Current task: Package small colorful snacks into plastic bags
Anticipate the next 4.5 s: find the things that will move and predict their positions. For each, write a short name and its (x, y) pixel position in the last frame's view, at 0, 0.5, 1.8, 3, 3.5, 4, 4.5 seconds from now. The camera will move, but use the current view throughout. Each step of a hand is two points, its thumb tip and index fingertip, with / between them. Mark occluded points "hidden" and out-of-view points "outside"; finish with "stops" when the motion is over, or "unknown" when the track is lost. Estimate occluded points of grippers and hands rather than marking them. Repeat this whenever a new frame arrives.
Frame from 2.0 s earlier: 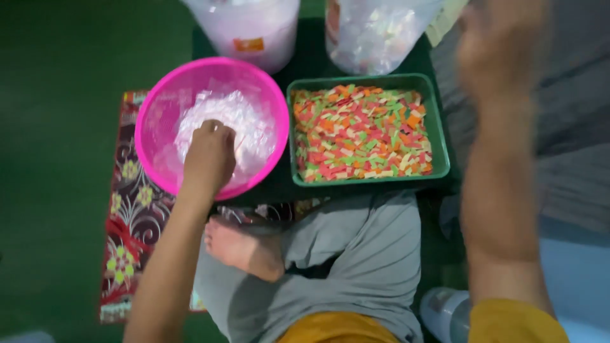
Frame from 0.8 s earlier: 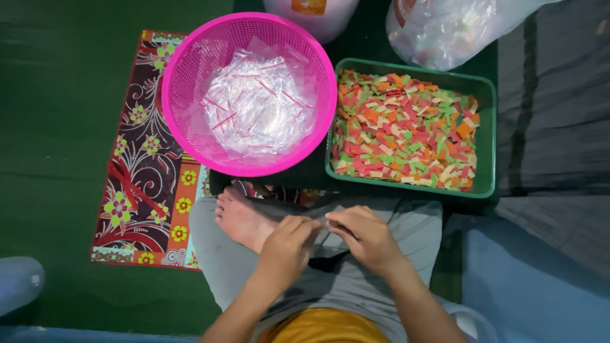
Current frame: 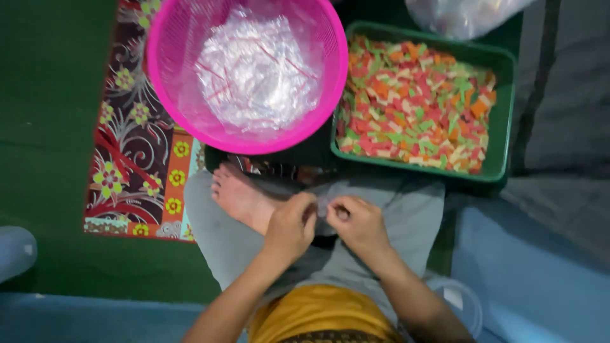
small clear zip bag: (322, 212) (341, 233) (383, 126) (390, 121) (392, 126) (397, 136) (373, 182)
pinch of colorful snack pieces: hidden hidden (427, 112) (399, 118) hidden hidden hidden
left hand: (314, 211)/(313, 205) (324, 235)/(327, 233) (369, 133)/(375, 121) (373, 129)/(376, 112) (369, 127)/(378, 112) (395, 135)/(395, 135) (366, 179)/(372, 179)
right hand: (330, 207)/(333, 208) (356, 220)/(352, 215) (431, 117)/(433, 115) (403, 116)/(406, 108) (396, 132)/(400, 124) (400, 143)/(406, 129) (377, 183)/(380, 184)

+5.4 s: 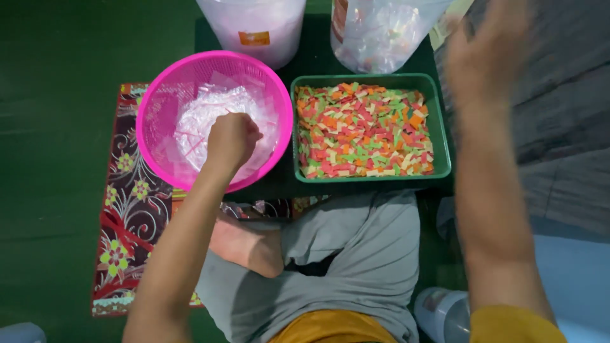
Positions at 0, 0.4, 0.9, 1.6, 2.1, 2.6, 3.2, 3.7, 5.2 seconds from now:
small clear zip bag: hidden (272, 177) (294, 237) (299, 240) (301, 228) (296, 224) (317, 212) (321, 149) (335, 155)
left hand: (258, 135)/(255, 135) (262, 167)/(261, 162) (277, 239)/(279, 241) (293, 244)/(292, 242) (294, 243)/(298, 236) (300, 238)/(305, 229) (304, 223)/(309, 217) (305, 157)/(312, 162) (334, 157)/(332, 145)
right hand: (454, 17)/outside (299, 216)/(310, 167) (304, 225)/(308, 214) (303, 235)/(303, 234) (298, 246)/(303, 229) (304, 234)/(305, 229) (333, 195)/(333, 190) (357, 157)/(361, 155) (340, 157)/(339, 148)

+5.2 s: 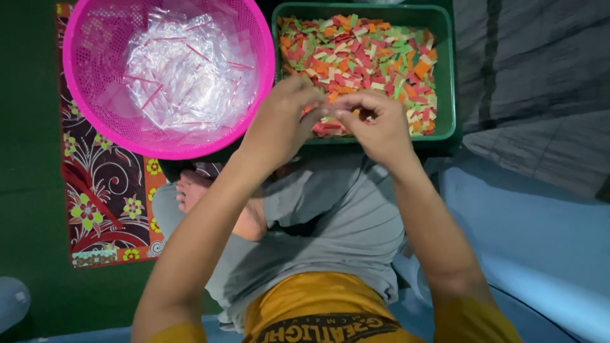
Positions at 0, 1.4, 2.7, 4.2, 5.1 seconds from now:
small clear zip bag: hidden hidden (263, 137) (286, 183) (304, 215)
left hand: (328, 115)/(325, 99) (220, 109)/(209, 105) (246, 144)/(249, 124) (287, 199)/(285, 202) (292, 224)/(298, 218)

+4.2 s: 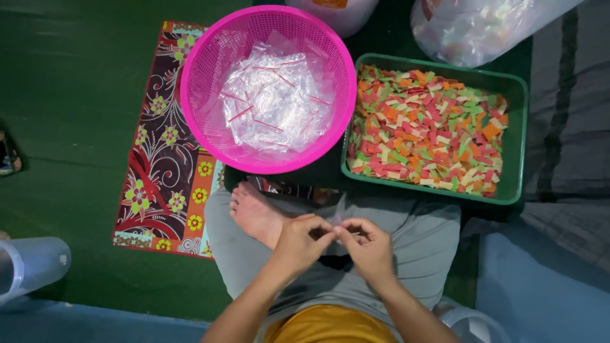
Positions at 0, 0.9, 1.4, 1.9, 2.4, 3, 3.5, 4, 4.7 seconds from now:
small clear zip bag: (336, 215) (348, 251) (375, 178) (384, 156) (407, 140) (401, 140) (396, 149) (391, 170) hidden
pinch of colorful snack pieces: hidden hidden hidden (463, 121) (426, 124) hidden hidden hidden hidden
left hand: (335, 232)/(333, 234) (334, 257)/(341, 252) (360, 190)/(364, 183) (354, 163)/(372, 161) (399, 148)/(395, 135) (393, 147)/(394, 134) (385, 149)/(394, 140) (390, 165)/(392, 163) (257, 115)/(265, 105)
right hand: (338, 229)/(340, 228) (359, 251)/(359, 247) (447, 129)/(461, 119) (466, 121)/(463, 115) (428, 132)/(436, 116) (417, 142)/(434, 115) (398, 152)/(402, 142) (396, 169)/(399, 164) outside

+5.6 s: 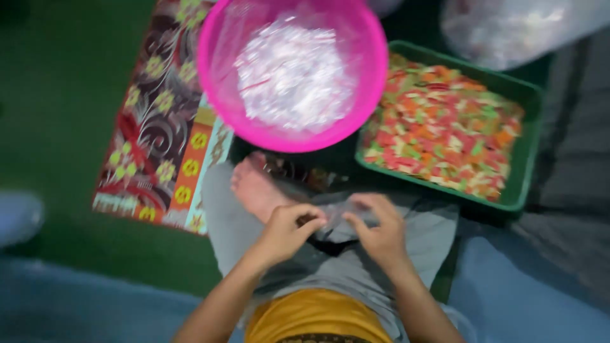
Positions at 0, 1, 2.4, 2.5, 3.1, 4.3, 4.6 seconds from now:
small clear zip bag: (335, 217) (324, 218) (397, 130) (401, 131) (412, 130) (412, 134) (410, 134)
left hand: (325, 222)/(326, 217) (325, 235)/(328, 231) (389, 134)/(387, 133) (391, 136)/(393, 125) (398, 138)/(404, 118) (402, 142)/(409, 123) (397, 139)/(408, 112)
right hand: (344, 215)/(353, 202) (336, 225)/(335, 225) (429, 118)/(432, 108) (440, 118)/(444, 108) (428, 123)/(432, 112) (418, 129)/(422, 121) (404, 149)/(429, 119)

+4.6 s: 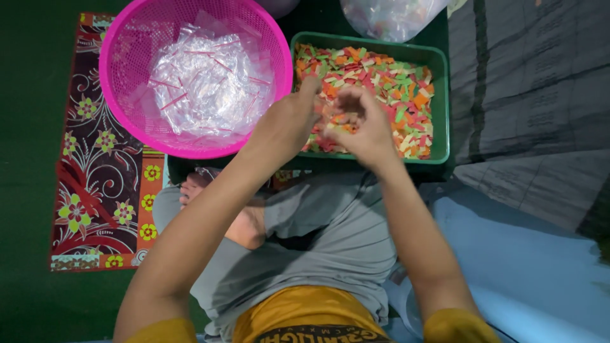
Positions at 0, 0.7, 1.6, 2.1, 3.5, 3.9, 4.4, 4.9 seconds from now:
small clear zip bag: (326, 112) (316, 169) hidden hidden hidden hidden hidden hidden
small clear zip bag: hidden hidden hidden hidden (280, 209) (288, 221) (292, 219) (295, 218)
left hand: (317, 119)/(317, 93) (306, 172)/(316, 172) (214, 122)/(213, 98) (211, 110)/(208, 84) (272, 214)/(263, 203) (285, 220)/(283, 221) (291, 224)/(289, 220) (283, 228)/(289, 221)
right hand: (323, 127)/(338, 94) (319, 169)/(319, 172) outside (325, 177)/(326, 171) (302, 204)/(303, 202) (287, 219)/(286, 216) (295, 216)/(298, 211) (301, 219)/(301, 214)

